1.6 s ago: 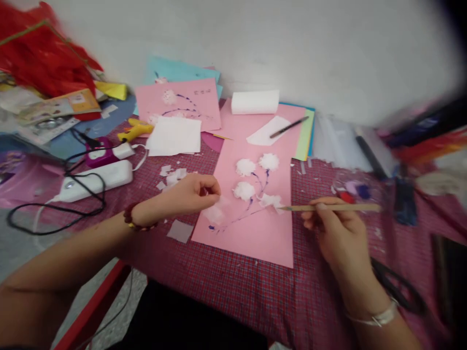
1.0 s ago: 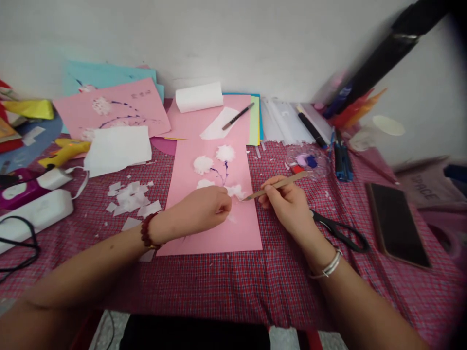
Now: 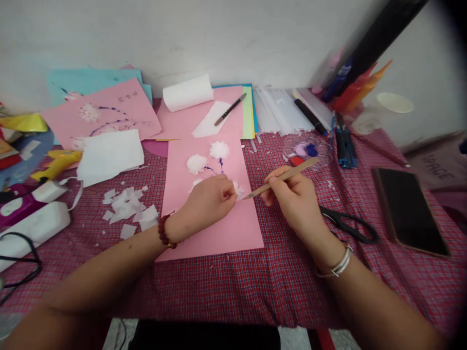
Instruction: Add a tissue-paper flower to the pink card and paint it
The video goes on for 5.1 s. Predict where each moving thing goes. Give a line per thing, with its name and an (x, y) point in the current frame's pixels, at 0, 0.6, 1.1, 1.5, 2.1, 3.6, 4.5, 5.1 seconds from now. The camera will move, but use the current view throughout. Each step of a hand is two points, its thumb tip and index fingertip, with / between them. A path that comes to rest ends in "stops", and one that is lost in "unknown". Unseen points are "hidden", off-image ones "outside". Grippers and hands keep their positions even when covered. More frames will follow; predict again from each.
wooden paintbrush: (281, 178) (272, 179) (283, 174) (273, 181) (272, 183) (269, 185) (269, 185) (254, 191)
small white tissue square: hidden hidden hidden hidden hidden (156, 216) (219, 194) (215, 189)
left hand: (232, 194)/(228, 203) (224, 179)/(218, 180) (207, 176)/(193, 187) (163, 234)/(174, 232) (166, 234)/(163, 242) (156, 210)/(164, 212) (214, 195)/(216, 200) (212, 190)/(214, 187)
right hand: (269, 176)/(269, 182) (260, 178)/(259, 184) (271, 173)/(271, 177) (260, 180)/(262, 183) (257, 186)/(257, 187) (255, 186)/(255, 189) (256, 184)/(255, 188) (242, 191)/(238, 196)

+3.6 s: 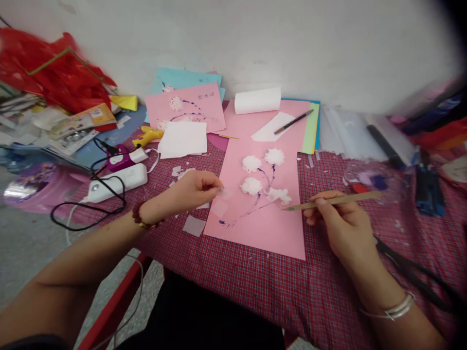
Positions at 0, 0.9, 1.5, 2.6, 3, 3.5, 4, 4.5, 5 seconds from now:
wooden paintbrush: (333, 201) (332, 201) (314, 202) (321, 203) (304, 204) (304, 206) (324, 200) (335, 210) (335, 199)
small white tissue square: (221, 195) (283, 194) (276, 189) (284, 193) (277, 194) hidden hidden hidden hidden
left hand: (218, 191)/(222, 195) (272, 193)/(272, 199) (269, 189)/(270, 187) (275, 188)/(277, 195) (269, 166)/(277, 168) (264, 169)/(271, 172) (264, 177)/(265, 182) (227, 212)/(228, 215) (230, 204)/(230, 207)
right hand: (316, 198)/(313, 201) (318, 196)/(312, 200) (301, 198)/(294, 202) (304, 199)/(298, 201) (291, 200)/(285, 200) (296, 202)/(290, 205) (309, 197)/(304, 200) (321, 208)/(320, 215) (321, 195)/(318, 199)

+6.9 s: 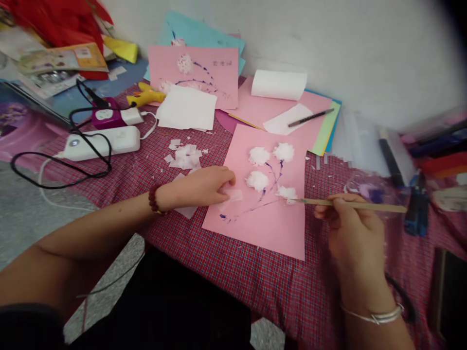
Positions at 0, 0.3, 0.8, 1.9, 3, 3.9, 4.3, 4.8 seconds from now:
wooden paintbrush: (350, 205) (350, 209) (343, 210) (341, 210) (348, 212) (366, 214) (337, 208) (340, 203)
small white tissue square: (236, 195) (236, 195) (238, 192) (285, 190) (288, 199) hidden hidden hidden
small white tissue square: hidden hidden hidden hidden hidden (266, 200) (270, 197) (278, 200)
left hand: (225, 192)/(231, 188) (230, 192)/(231, 194) (233, 190)/(242, 189) (276, 185)/(277, 189) (291, 190)/(291, 197) (260, 190)/(266, 197) (264, 189)/(262, 194) (274, 193)/(275, 200)
right hand: (335, 198)/(333, 199) (334, 202)/(328, 204) (324, 204)/(317, 205) (323, 203)/(316, 205) (328, 203)/(320, 205) (340, 202)/(332, 206) (321, 201)/(316, 203) (324, 196)/(317, 197)

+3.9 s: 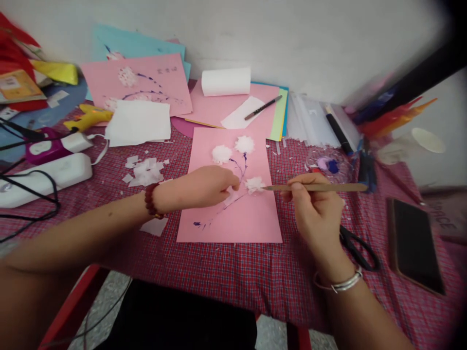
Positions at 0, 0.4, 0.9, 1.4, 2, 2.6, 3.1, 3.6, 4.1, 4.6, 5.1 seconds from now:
wooden paintbrush: (314, 188) (293, 188) (295, 183) (308, 186) (285, 191) (299, 191) (293, 191) (281, 189) (296, 188) (297, 185) (300, 186)
small white tissue square: (232, 197) (234, 193) (240, 194) (251, 186) (256, 182) (254, 183) hidden hidden hidden hidden hidden
left hand: (226, 189)/(234, 194) (228, 187)/(228, 192) (237, 188)/(240, 195) (245, 184)/(254, 186) (244, 180)/(255, 181) (241, 180)/(246, 181) (245, 181)/(245, 187) (247, 178)/(246, 182) (245, 165)/(252, 169) (147, 214)/(152, 216) (146, 219)/(143, 222)
right hand: (292, 182)/(287, 187) (279, 185)/(276, 188) (281, 180)/(276, 182) (292, 182)/(286, 185) (271, 189)/(265, 190) (281, 187)/(276, 190) (279, 187)/(273, 191) (268, 187)/(262, 189) (280, 182)/(274, 186) (280, 187)/(279, 182) (291, 185)/(286, 186)

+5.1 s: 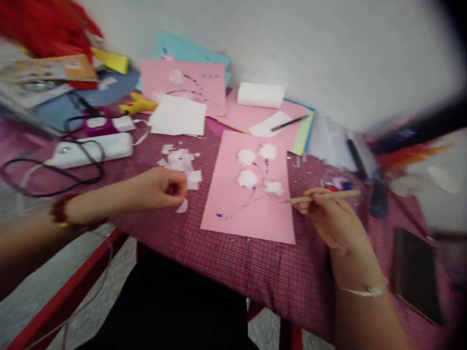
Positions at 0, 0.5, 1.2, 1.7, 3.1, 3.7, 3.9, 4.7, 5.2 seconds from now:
wooden paintbrush: (321, 197) (314, 198) (335, 198) (319, 199) (339, 198) (321, 199) (317, 200) (345, 203) (311, 201)
small white tissue square: (182, 203) (275, 185) (275, 201) (277, 197) hidden hidden hidden hidden hidden
small white tissue square: hidden hidden hidden hidden hidden (276, 181) (278, 188) (282, 195) (279, 192)
left hand: (181, 198)/(180, 200) (273, 176)/(273, 183) (270, 194)/(270, 199) (274, 188)/(275, 193) (189, 184)/(189, 186) (270, 182)/(266, 182) (272, 186)/(270, 189) (274, 192)/(276, 196) (272, 184)/(274, 190)
right hand: (313, 196)/(307, 196) (301, 194)/(294, 195) (319, 192)/(310, 193) (304, 195)/(296, 195) (319, 196)/(313, 196) (307, 195)/(300, 198) (304, 196)/(296, 198) (326, 195)/(318, 198) (298, 197)/(290, 196)

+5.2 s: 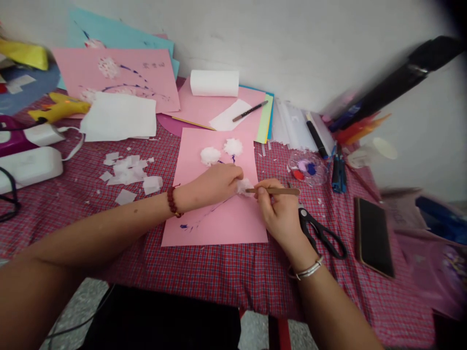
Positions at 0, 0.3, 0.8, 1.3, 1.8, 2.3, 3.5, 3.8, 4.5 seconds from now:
wooden paintbrush: (272, 191) (293, 186) (291, 185) (311, 186) (290, 187) (281, 187) hidden hidden (276, 189)
small white tissue square: hidden hidden hidden hidden hidden hidden hidden (130, 198) (233, 183)
left hand: (236, 179)/(240, 185) (233, 180)/(239, 186) (236, 183)/(232, 185) (247, 195)/(251, 193) (244, 182)/(244, 188) (249, 180)/(248, 185) (119, 194)/(126, 198) (120, 198)/(122, 200) (222, 178)/(228, 182)
right hand: (260, 189)/(253, 190) (277, 183)/(269, 186) (277, 183)/(272, 187) (294, 187)/(288, 190) (276, 184)/(269, 189) (266, 185)/(261, 187) unknown

